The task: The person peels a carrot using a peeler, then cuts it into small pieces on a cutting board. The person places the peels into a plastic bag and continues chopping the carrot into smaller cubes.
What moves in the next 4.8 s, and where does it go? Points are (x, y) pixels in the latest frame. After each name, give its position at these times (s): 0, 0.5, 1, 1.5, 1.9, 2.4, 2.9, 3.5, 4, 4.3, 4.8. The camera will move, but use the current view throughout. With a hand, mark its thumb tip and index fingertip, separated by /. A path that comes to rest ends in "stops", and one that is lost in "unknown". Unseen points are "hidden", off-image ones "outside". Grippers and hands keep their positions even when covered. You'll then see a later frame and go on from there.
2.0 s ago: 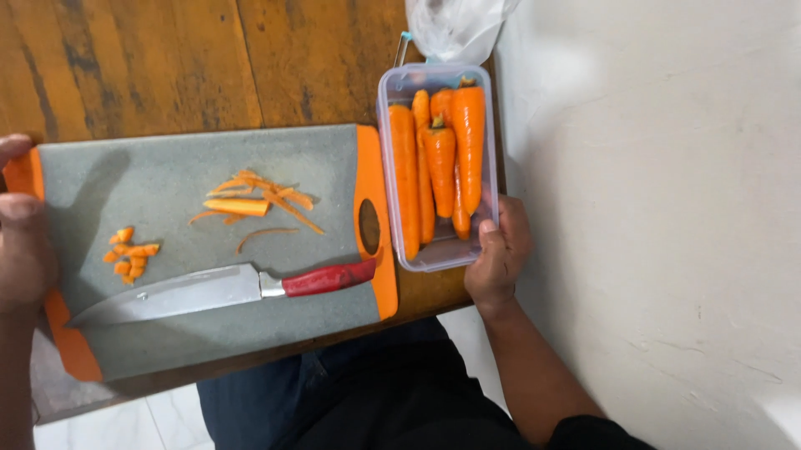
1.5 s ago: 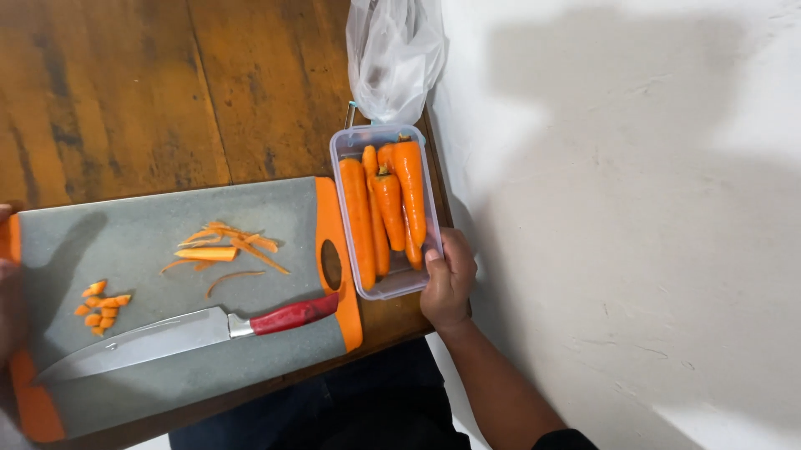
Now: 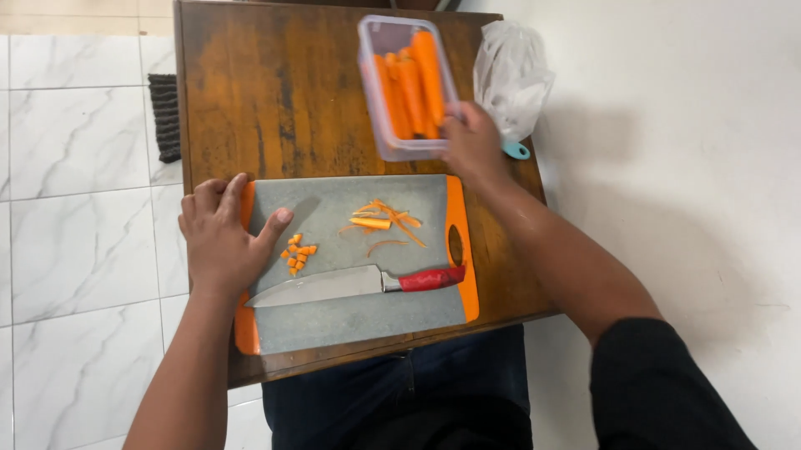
clear plastic container of carrots: (408, 87) (318, 109) stops
light blue peeler: (511, 148) (511, 148) (477, 142) (504, 189) (470, 214) (452, 210) (451, 215) (466, 119) (422, 166) (442, 153) (471, 163)
translucent white plastic bag: (512, 79) (512, 79) (512, 79) (512, 79) (512, 79) (512, 79) (512, 79) (461, 99) (419, 115) (404, 132) (420, 136)
short tapered carrot with stem: (411, 90) (329, 111) stops
left hand: (293, 214)/(243, 177) (286, 220)/(251, 192) (272, 211)/(253, 195) (234, 204)/(233, 201) (221, 218)/(230, 243) (237, 255)/(234, 265) (238, 253)/(234, 263) (246, 255)/(238, 263) (246, 257)/(238, 266) (363, 221)/(367, 210) (417, 181)/(407, 170)
right hand: (446, 120)/(443, 110) (454, 160)/(451, 172) (491, 167)/(506, 161) (505, 221)/(517, 221) (459, 234)/(482, 240) (456, 231)/(470, 236) (457, 233)/(471, 240) (485, 133)/(472, 96) (429, 169)/(419, 152) (451, 166)/(433, 143) (473, 177)/(475, 152)

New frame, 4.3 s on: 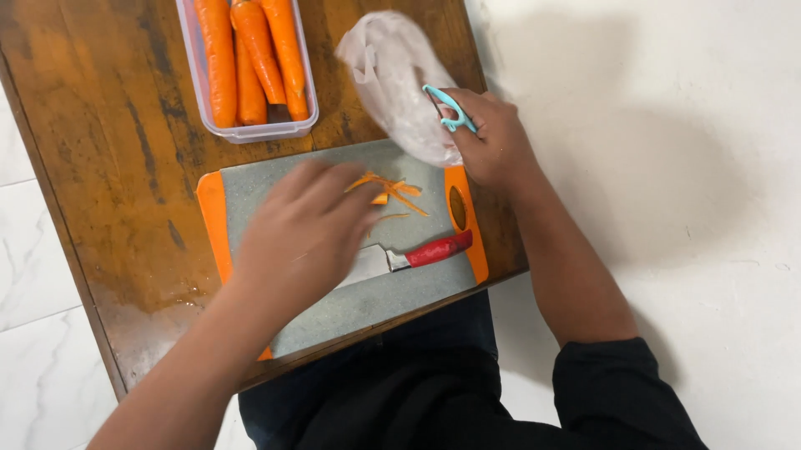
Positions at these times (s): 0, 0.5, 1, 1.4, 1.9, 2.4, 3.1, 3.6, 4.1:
light blue peeler: (452, 110) (476, 115) (489, 82) (482, 86) (496, 94) (504, 103) (401, 203) (368, 225) (357, 208)
translucent white plastic bag: (398, 85) (412, 88) (414, 90) (407, 95) stops
short tapered carrot with stem: (258, 50) (258, 50) (258, 50) (258, 50) (268, 68) (251, 35) (366, 188) (360, 221) (363, 224)
left hand: (378, 208)/(378, 192) (418, 143)/(396, 127) (261, 39)/(274, 2) (280, 46)/(236, 39) (256, 62)/(241, 76) (267, 48)/(228, 9) (324, 174)/(336, 146) (295, 162)/(328, 168) (305, 170)/(334, 175)
right hand: (456, 121)/(431, 95) (476, 130)/(473, 98) (475, 108)/(476, 87) (462, 110)/(468, 88) (480, 95)/(480, 112) (490, 100)/(486, 112) (360, 239)/(376, 195) (393, 241)/(393, 192) (375, 233)/(373, 204)

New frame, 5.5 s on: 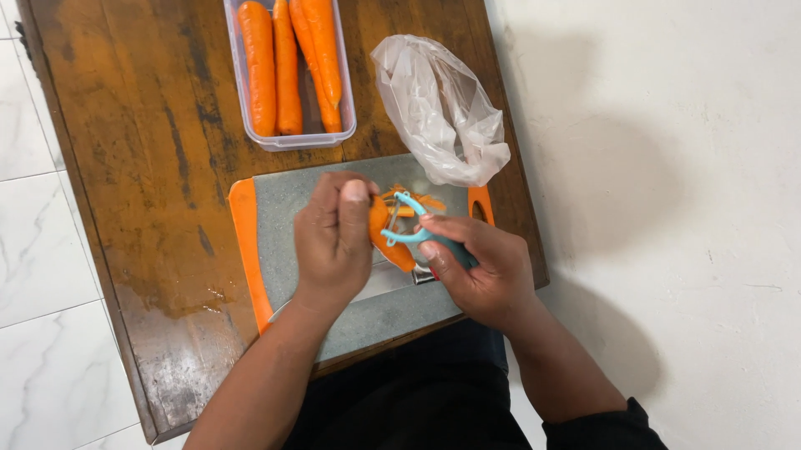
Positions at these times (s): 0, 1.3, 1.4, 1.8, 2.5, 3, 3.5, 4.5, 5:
light blue peeler: (413, 222) (415, 224) (413, 240) (427, 248) (442, 201) (420, 225) (410, 223) (406, 221) (447, 241)
short tapered carrot with stem: (388, 234) (392, 243) (385, 232) (370, 219) (390, 224) (393, 245) (397, 241) (388, 239) (365, 213)
left hand: (347, 184)/(372, 190) (360, 187)/(381, 197) (339, 182)/(365, 189) (310, 174)/(334, 178) (344, 183)/(382, 182) (353, 185)/(382, 198) (363, 185)/(380, 195) (356, 179)/(369, 193) (305, 164)/(326, 173)
right hand: (423, 244)/(424, 225) (429, 247)/(427, 228) (429, 258)/(423, 243) (442, 261)/(435, 246) (420, 232)/(432, 192) (433, 244)/(434, 217) (419, 242)/(416, 226) (417, 240)/(414, 221) (453, 251)/(452, 238)

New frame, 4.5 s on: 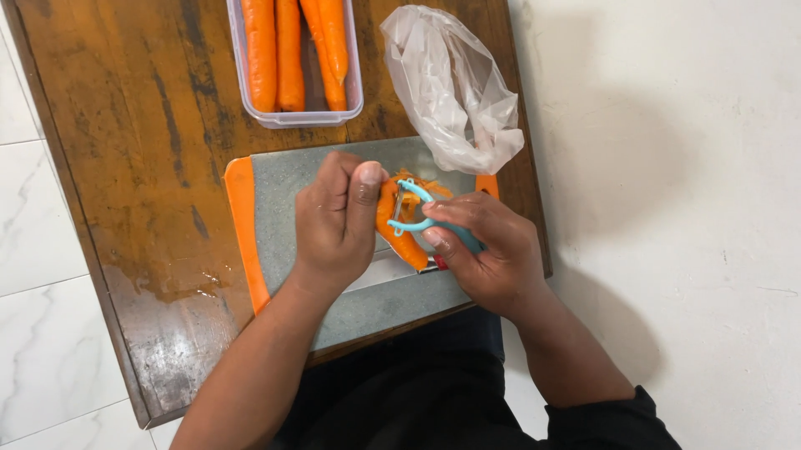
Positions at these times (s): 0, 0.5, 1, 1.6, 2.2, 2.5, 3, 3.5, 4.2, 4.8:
light blue peeler: (417, 210) (457, 232) (408, 199) (462, 213) (421, 207) (429, 219) (426, 201) (454, 217) (412, 211) (468, 222)
short tapered carrot with stem: (397, 229) (374, 200) (393, 218) (375, 208) (387, 206) (394, 210) (404, 203) (374, 194) (391, 221) (388, 205)
left hand: (365, 164)/(378, 179) (310, 144)/(331, 155) (352, 162)/(366, 170) (310, 148)/(334, 159) (314, 166)/(355, 165) (358, 174)/(385, 201) (373, 165)/(396, 188) (303, 150)/(347, 164) (333, 171)/(370, 176) (332, 173)/(357, 164)
right hand: (427, 231)/(425, 211) (463, 243)/(462, 229) (416, 222)/(419, 202) (474, 236)/(471, 202) (413, 231)/(400, 224) (411, 246)/(411, 221) (422, 222)/(436, 185) (457, 232)/(458, 205) (416, 229)/(418, 202) (474, 239)/(468, 198)

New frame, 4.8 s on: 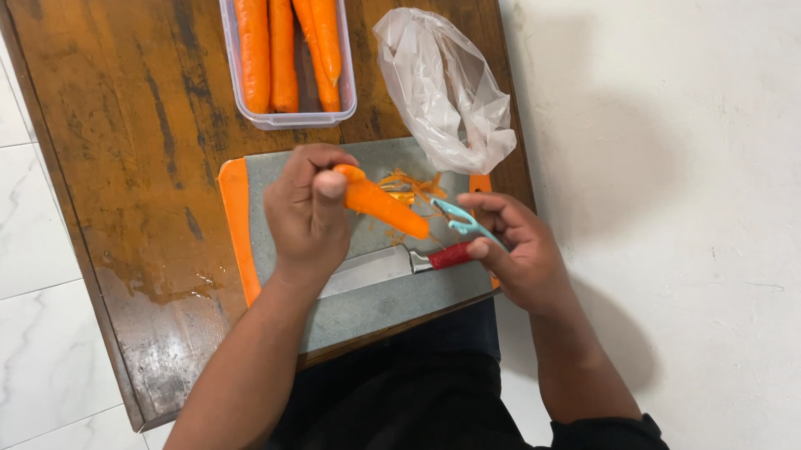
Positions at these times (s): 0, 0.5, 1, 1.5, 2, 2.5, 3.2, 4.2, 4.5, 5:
light blue peeler: (461, 221) (430, 196) (418, 213) (426, 220) (452, 222) (413, 206) (459, 223) (454, 236) (461, 208) (472, 216)
short tapered carrot with stem: (380, 205) (396, 200) (389, 221) (386, 204) (384, 198) (393, 207) (387, 198) (364, 193) (400, 208) (434, 221)
left hand: (323, 173)/(350, 165) (337, 173)/(360, 155) (350, 175)/(385, 186) (342, 170)/(379, 174) (335, 165)/(372, 161) (353, 176)/(380, 179) (345, 156)/(371, 160) (304, 146)/(336, 148) (368, 163)/(371, 160) (387, 176)/(382, 165)
right hand: (466, 238)/(461, 198) (424, 220)/(411, 220) (422, 226)/(413, 199) (413, 237)/(421, 197) (457, 235)/(452, 198) (417, 225)/(419, 187) (465, 231)/(463, 204) (466, 243)/(458, 224) (479, 218)/(445, 215) (444, 240)/(450, 221)

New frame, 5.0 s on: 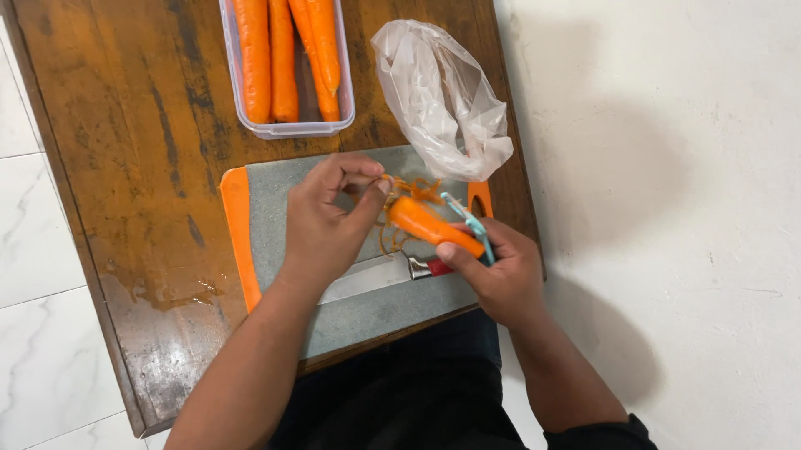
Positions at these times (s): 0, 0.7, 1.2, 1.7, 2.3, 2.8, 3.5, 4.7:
light blue peeler: (469, 222) (505, 215) (419, 217) (399, 218) (435, 228) (405, 233) (398, 228) (446, 225)
short tapered carrot with stem: (432, 228) (455, 218) (372, 229) (373, 219) (357, 213) (360, 214) (372, 214) (350, 194)
left hand: (384, 184)/(380, 173) (392, 199)/(405, 163) (317, 179)/(366, 193) (339, 179)/(360, 201) (297, 156)/(342, 178) (305, 164)/(349, 186) (327, 169)/(355, 188) (275, 152)/(323, 170)
right hand: (441, 246)/(447, 228) (476, 244)/(473, 226) (425, 237)/(421, 209) (397, 240)/(401, 187) (435, 248)/(435, 194) (404, 249)/(400, 203) (402, 246)/(393, 209) (446, 242)/(453, 217)

